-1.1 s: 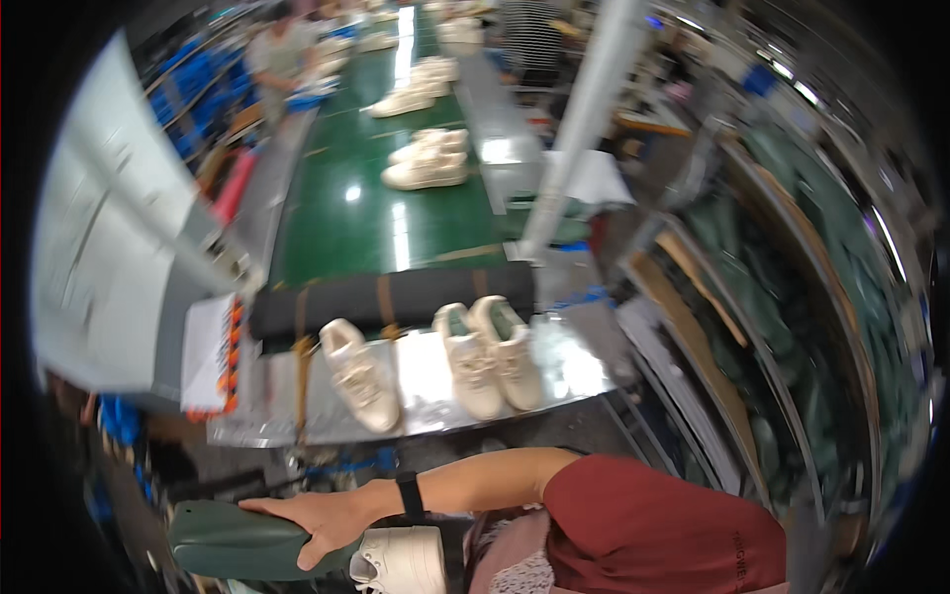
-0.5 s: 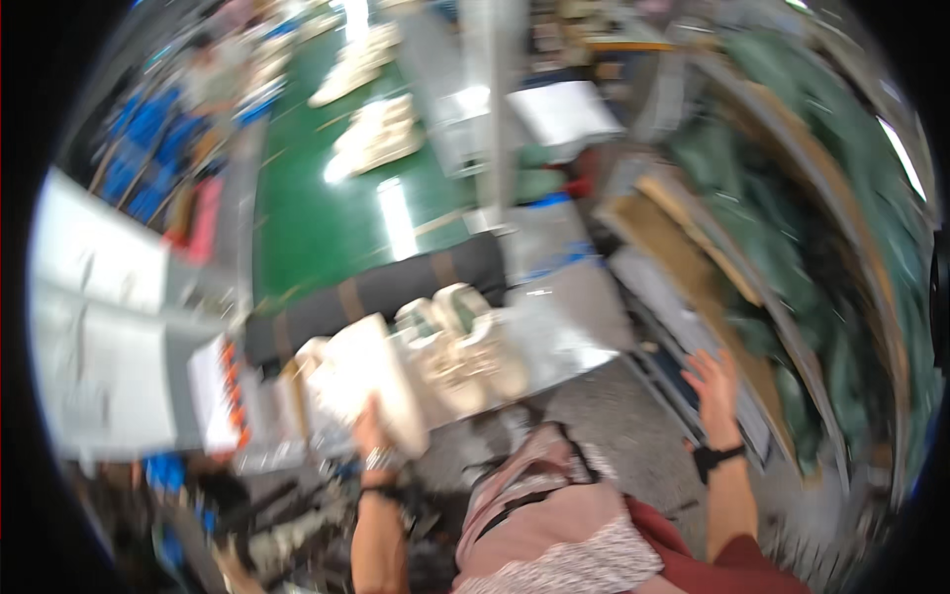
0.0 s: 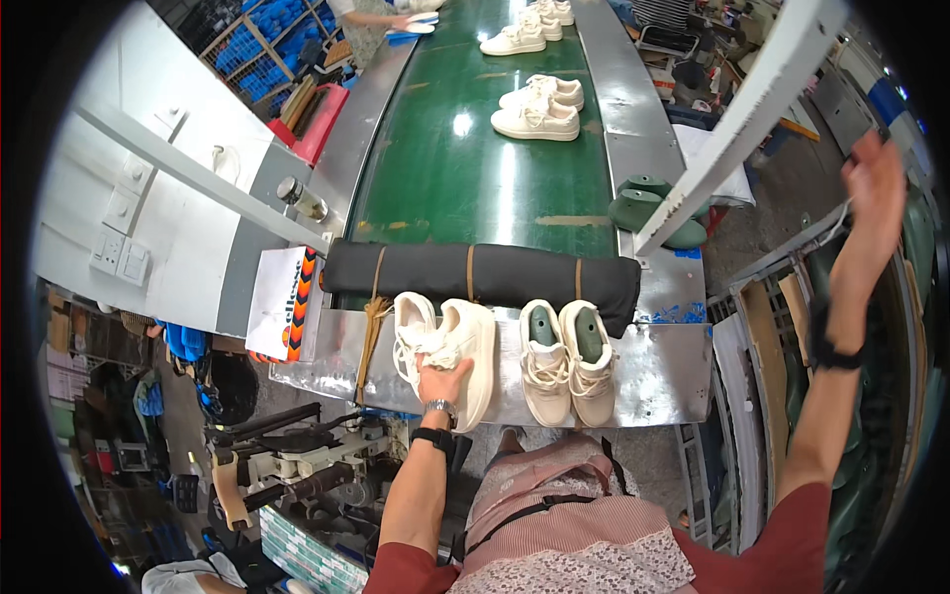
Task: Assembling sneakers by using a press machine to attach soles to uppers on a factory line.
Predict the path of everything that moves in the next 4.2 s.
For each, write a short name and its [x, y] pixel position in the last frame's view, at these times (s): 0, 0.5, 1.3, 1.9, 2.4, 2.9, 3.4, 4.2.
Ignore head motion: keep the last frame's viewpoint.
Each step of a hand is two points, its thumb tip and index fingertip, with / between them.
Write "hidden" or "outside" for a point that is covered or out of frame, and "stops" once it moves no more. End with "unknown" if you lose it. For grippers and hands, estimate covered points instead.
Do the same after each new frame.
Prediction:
white sneaker: [466, 361] [474, 365] [516, 195] stops
white sneaker: [414, 339] [428, 313] [532, 162] stops
white sneaker: [543, 364] [543, 364] [543, 342] [419, 447] [311, 470] [315, 473] [312, 490] [414, 563]
green shoe last: [542, 325] [542, 325] [543, 324] [374, 429] hidden hidden hidden [301, 529]
left hand: [466, 362]/[412, 349] [463, 361]/[448, 343] [570, 366]/[557, 352] [396, 480]/[394, 484] [325, 482]/[330, 481] [347, 482]/[348, 460] [329, 489]/[332, 451] [431, 573]/[419, 567]

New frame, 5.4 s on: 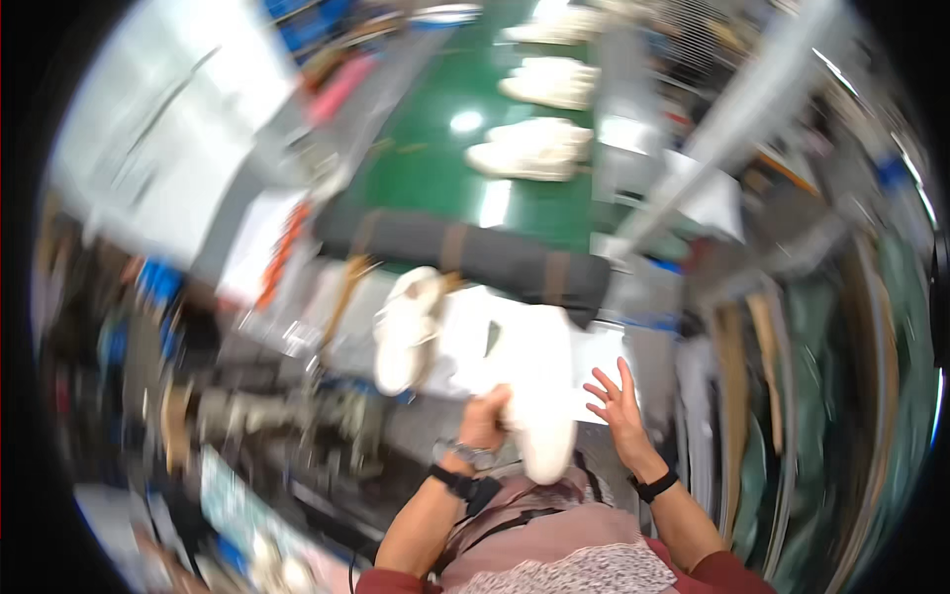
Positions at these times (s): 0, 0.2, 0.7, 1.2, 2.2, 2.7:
white sneaker: [534, 386] [422, 412] [262, 434] [272, 434] [277, 428] [294, 458]
left hand: [495, 386]/[502, 374] [390, 427]/[405, 406] [257, 447]/[271, 409] [270, 448]/[278, 410] [278, 440]/[282, 403] [299, 477]/[311, 451]
right hand: [602, 403]/[617, 362] [408, 416]/[416, 350] [239, 449]/[214, 391] [251, 458]/[211, 406] [260, 456]/[212, 416] [274, 471]/[253, 424]

